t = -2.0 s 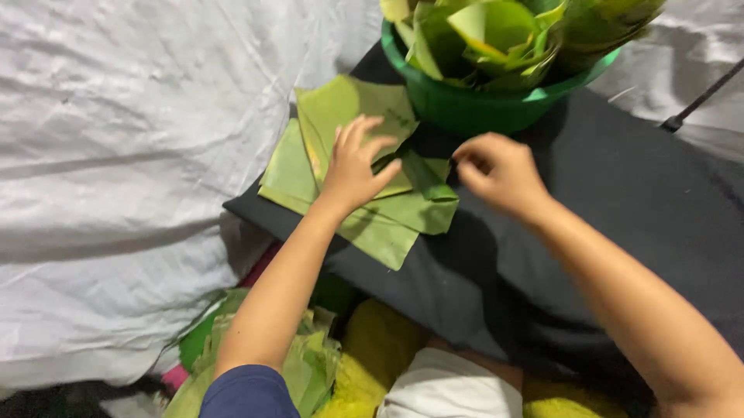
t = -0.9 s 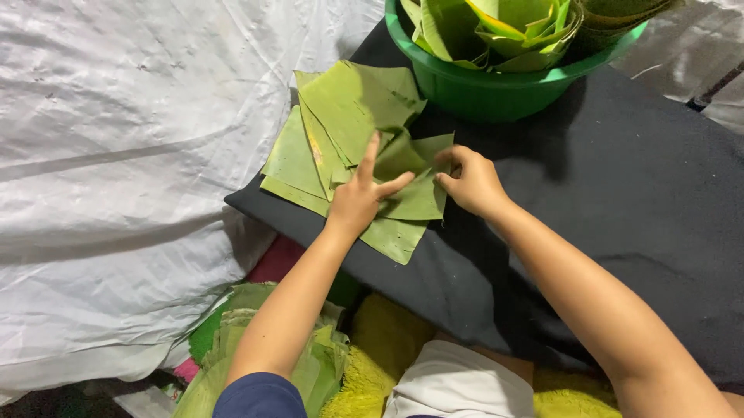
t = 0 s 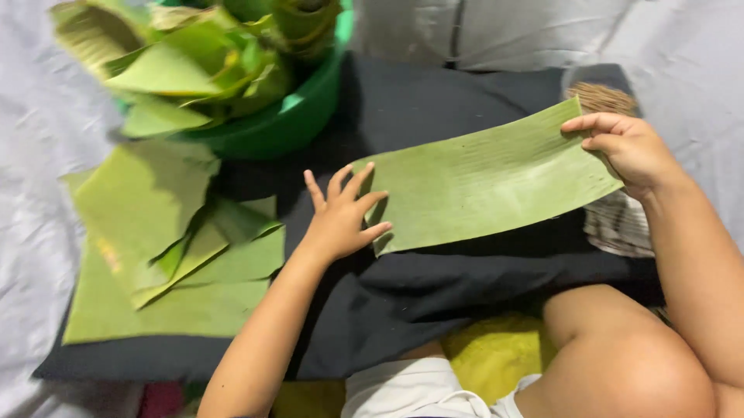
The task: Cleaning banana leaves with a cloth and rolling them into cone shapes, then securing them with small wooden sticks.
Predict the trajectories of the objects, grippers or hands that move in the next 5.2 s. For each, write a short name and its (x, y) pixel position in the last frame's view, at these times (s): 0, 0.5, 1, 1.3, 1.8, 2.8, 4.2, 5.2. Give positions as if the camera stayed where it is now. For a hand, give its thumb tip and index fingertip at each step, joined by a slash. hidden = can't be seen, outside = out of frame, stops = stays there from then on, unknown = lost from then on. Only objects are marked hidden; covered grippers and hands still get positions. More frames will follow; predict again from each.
long rectangular banana leaf piece: (482, 183) (486, 199) (483, 200) (483, 202) (488, 203) (502, 189) (482, 178) (478, 211)
checkered cloth: (616, 224) (611, 200) (617, 201) (623, 200) (614, 208) (426, 202) (630, 188) (627, 193)
left hand: (386, 229)/(382, 196) (397, 235)/(385, 194) (397, 236)/(386, 192) (398, 238)/(382, 193) (396, 237)/(384, 197) (398, 233)/(384, 198) (354, 184)/(353, 183) (397, 251)/(388, 207)
right hand: (589, 147)/(568, 129) (597, 189)/(605, 169) (609, 189)/(610, 165) (643, 178)/(639, 165) (595, 192)/(608, 185) (412, 221)/(407, 179) (600, 173)/(592, 171) (596, 190)/(631, 148)

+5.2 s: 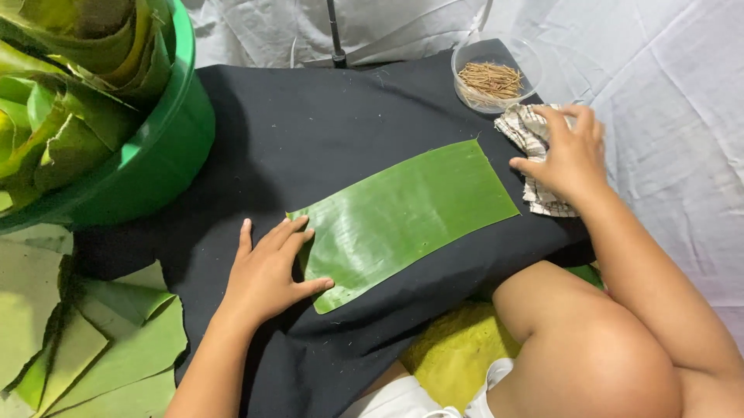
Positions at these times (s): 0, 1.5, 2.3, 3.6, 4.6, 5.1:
long rectangular banana leaf piece: (405, 218) (398, 221) (402, 212) (392, 194) (378, 221) (360, 237)
checkered cloth: (544, 160) (501, 177) (563, 174) stops
left hand: (330, 284)/(309, 235) (320, 295)/(297, 238) (329, 290)/(325, 281) (338, 254)/(346, 239) (351, 246)/(334, 224) (337, 237)/(334, 226)
right hand: (516, 161)/(538, 112) (508, 167)/(477, 151) (498, 242)/(466, 189) (466, 138)/(474, 123) (403, 223)/(380, 223) (390, 248)/(362, 234)

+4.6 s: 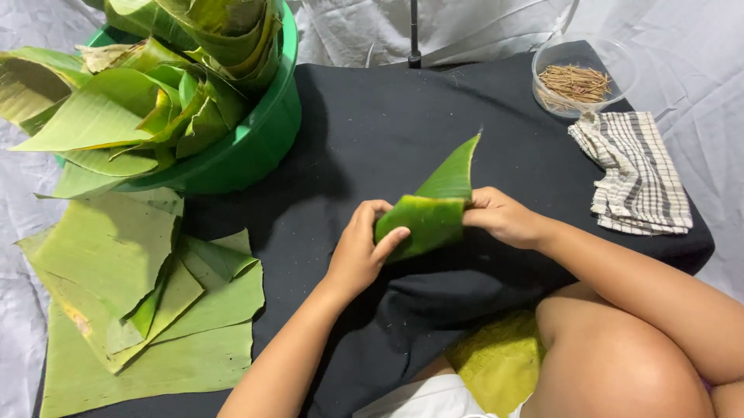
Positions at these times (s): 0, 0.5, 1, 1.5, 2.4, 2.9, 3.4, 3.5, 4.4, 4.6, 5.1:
long rectangular banana leaf piece: (432, 211) (415, 224) (429, 171) (436, 221) (441, 212) (444, 212) (436, 200) (438, 203) (431, 215) (438, 226) (435, 237)
left hand: (406, 232)/(391, 211) (393, 224)/(391, 214) (393, 235)/(350, 163) (386, 250)/(395, 248) (359, 250)/(383, 237) (382, 235)/(386, 209) (368, 220)/(370, 200) (370, 224)/(376, 204) (375, 220)/(378, 198) (376, 227)/(384, 208) (369, 229)/(387, 215)
right hand: (457, 216)/(434, 214) (444, 235)/(418, 220) (471, 190)/(464, 175) (479, 200)/(464, 194) (474, 212)/(462, 199) (474, 204)/(463, 190) (524, 158)/(489, 162) (520, 157)/(488, 171) (491, 186)/(476, 173) (482, 203)/(471, 179) (474, 213)/(455, 201)

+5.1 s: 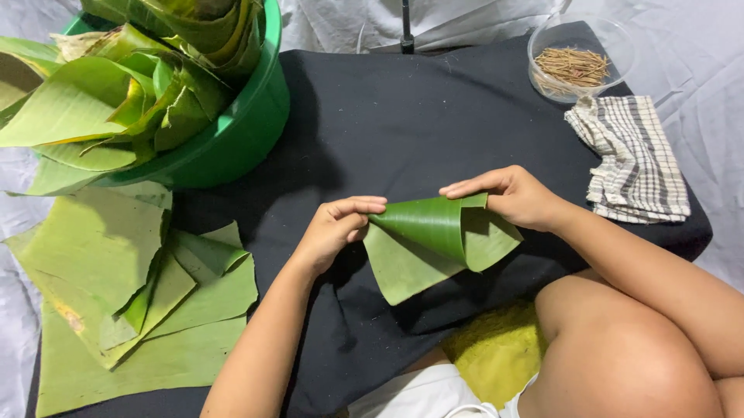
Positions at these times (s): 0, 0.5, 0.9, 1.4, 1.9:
long rectangular banana leaf piece: (430, 230) (394, 220) (373, 229) (400, 215) (433, 210)
left hand: (363, 222)/(381, 207) (361, 197)/(375, 197) (351, 198)/(358, 194) (334, 195)/(348, 195) (428, 279)/(400, 174)
right hand: (470, 204)/(451, 193) (447, 204)/(417, 220) (414, 229)/(388, 238) (414, 247)/(418, 242) (439, 247)/(450, 240)

